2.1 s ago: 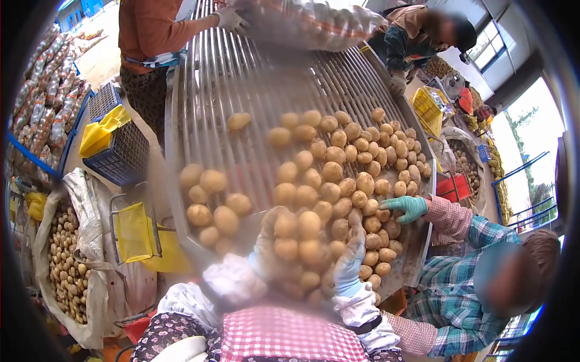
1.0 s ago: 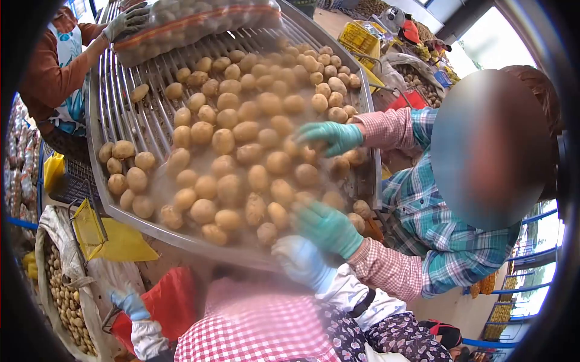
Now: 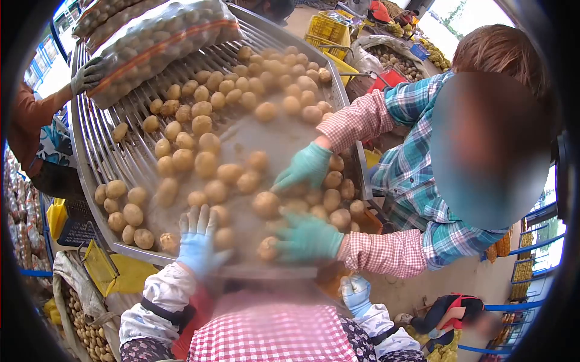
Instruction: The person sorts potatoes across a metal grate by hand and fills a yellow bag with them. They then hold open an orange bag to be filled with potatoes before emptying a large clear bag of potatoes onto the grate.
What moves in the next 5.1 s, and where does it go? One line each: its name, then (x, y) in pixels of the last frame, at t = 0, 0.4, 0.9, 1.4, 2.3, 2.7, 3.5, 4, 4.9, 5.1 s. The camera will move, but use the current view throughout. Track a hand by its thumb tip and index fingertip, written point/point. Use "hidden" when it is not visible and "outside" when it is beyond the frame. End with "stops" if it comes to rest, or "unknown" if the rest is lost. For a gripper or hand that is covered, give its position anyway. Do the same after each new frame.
large brown potato: hidden hidden hidden hidden hidden hidden hidden (335, 238) (321, 230) (322, 225)
left hand: (232, 252)/(218, 212) (253, 202)/(252, 171) (279, 257)/(278, 220) (241, 245)/(234, 203) (233, 234)/(230, 205) (238, 228)/(236, 202) (234, 222)/(233, 199) (334, 241)/(333, 209) (330, 228)/(324, 203) (330, 219)/(322, 193)
right hand: (343, 277)/(341, 286) (341, 269)/(339, 279) (335, 264)/(332, 265) (335, 271)/(331, 274) (349, 219)/(360, 211) (360, 224)/(367, 217) (351, 193)/(354, 197) (354, 216)/(332, 219) (324, 219)/(330, 205) (337, 203)/(331, 200)

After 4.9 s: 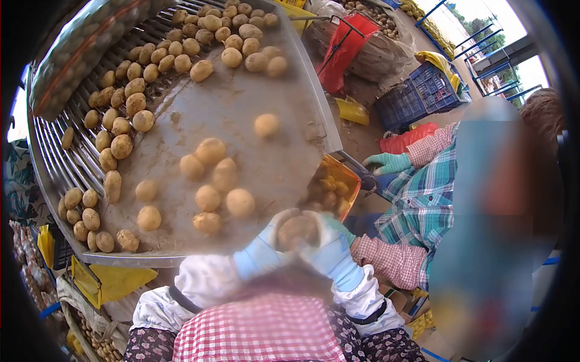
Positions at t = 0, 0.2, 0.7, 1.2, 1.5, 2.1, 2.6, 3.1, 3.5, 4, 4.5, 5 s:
large brown potato: (297, 233) (297, 228) (271, 223) (265, 233) (267, 235) (275, 244) (315, 228) (321, 207) (321, 207) (321, 207) hidden hidden
left hand: (304, 253)/(298, 209) (302, 247)/(294, 199) (248, 207)/(261, 193) (233, 216)/(257, 208) (236, 220)/(263, 218) (251, 217)/(277, 215) (322, 219)/(327, 211) (224, 192)/(225, 191) (263, 206)/(273, 175) (300, 218)/(303, 211) (328, 217)/(330, 203) (177, 159)/(169, 118)
right hand: (297, 237)/(306, 212) (315, 213)/(307, 204) (283, 216)/(278, 202) (275, 230)/(273, 214) (258, 243)/(265, 219) (293, 228)/(287, 232) (336, 280)/(336, 280) (339, 281)/(342, 274) (327, 272)/(325, 268) (316, 213)/(333, 206) (352, 204)/(346, 201) (324, 178)/(341, 171)

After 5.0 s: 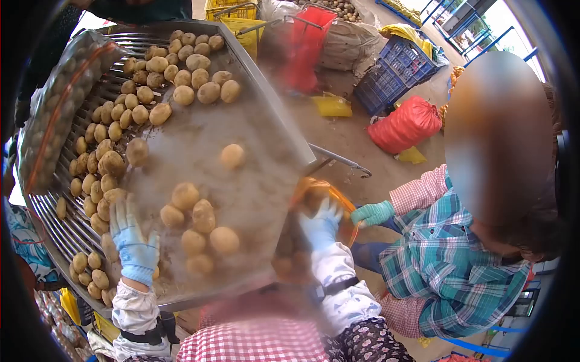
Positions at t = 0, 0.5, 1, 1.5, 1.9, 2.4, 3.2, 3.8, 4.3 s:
oblong potato: hidden hidden hidden hidden hidden (319, 194) (321, 215) hidden hidden
left hand: (150, 230)/(130, 197) (245, 237)/(254, 203) (266, 187)/(269, 145) (256, 183)/(251, 141) (196, 167)/(192, 144) (235, 191)/(238, 168) (210, 170)/(206, 142) (233, 242)/(237, 209) (187, 210)/(188, 180)
right hand: (307, 209)/(326, 197) (294, 216)/(311, 198) (294, 220)/(304, 206) (340, 225)/(334, 217) (302, 157)/(294, 150) (317, 205)/(328, 191) (337, 204)/(322, 199) (270, 283)/(280, 272) (263, 258)/(266, 257)

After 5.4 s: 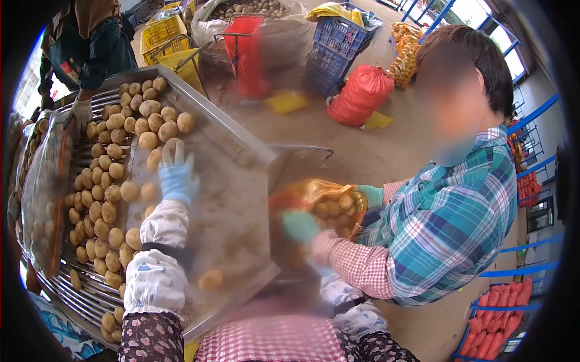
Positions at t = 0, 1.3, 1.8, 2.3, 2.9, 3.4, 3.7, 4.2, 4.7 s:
left hand: (194, 176)/(191, 154) (226, 278)/(209, 250) (238, 320)/(225, 301) (245, 326)/(228, 315) outside outside outside outside outside
right hand: (287, 221)/(289, 219) (239, 237)/(259, 202) (223, 235)/(239, 207) (231, 250)/(233, 221) (227, 233)/(230, 208) (177, 288)/(169, 267) (171, 286)/(164, 264) (181, 272)/(177, 250) (263, 204)/(265, 181)

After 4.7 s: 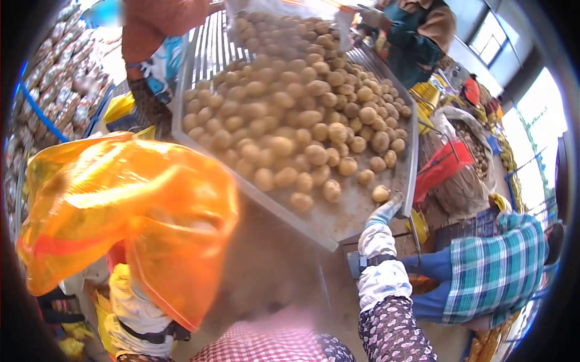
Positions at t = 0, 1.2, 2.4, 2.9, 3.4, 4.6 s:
orange mesh bag: (136, 213) (319, 284) (370, 280) (375, 282) (391, 289) (396, 265)
left hand: (143, 262)/(145, 246) (298, 210)/(312, 203) (371, 278)/(369, 268) (361, 278)/(366, 264) (394, 254)/(395, 251) (400, 207)/(400, 209)
right hand: (398, 194)/(402, 194) (428, 314)/(428, 305) (388, 285)/(384, 281) (399, 279)/(398, 276) (415, 291)/(420, 285) (420, 275)/(418, 276)

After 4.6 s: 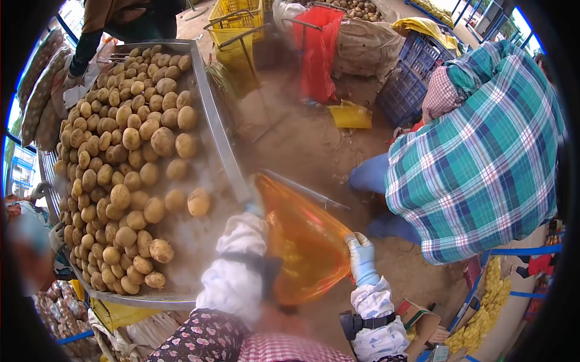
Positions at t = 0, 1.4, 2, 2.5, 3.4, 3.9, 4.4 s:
orange mesh bag: (301, 244) (291, 256) (260, 282) (259, 280) (264, 290) (254, 298) (256, 247)
left hand: (253, 173)/(261, 168) (255, 288)/(254, 279) (220, 314)/(223, 305) (221, 311)/(223, 303) (233, 326)/(237, 317) (217, 345)/(223, 338) (146, 317)/(150, 309)
right hand: (344, 236)/(342, 236) (339, 303)/(345, 283) (258, 345)/(263, 332) (262, 336)/(260, 333) (287, 341)/(285, 335) (263, 346)/(261, 333) (238, 299)/(244, 295)

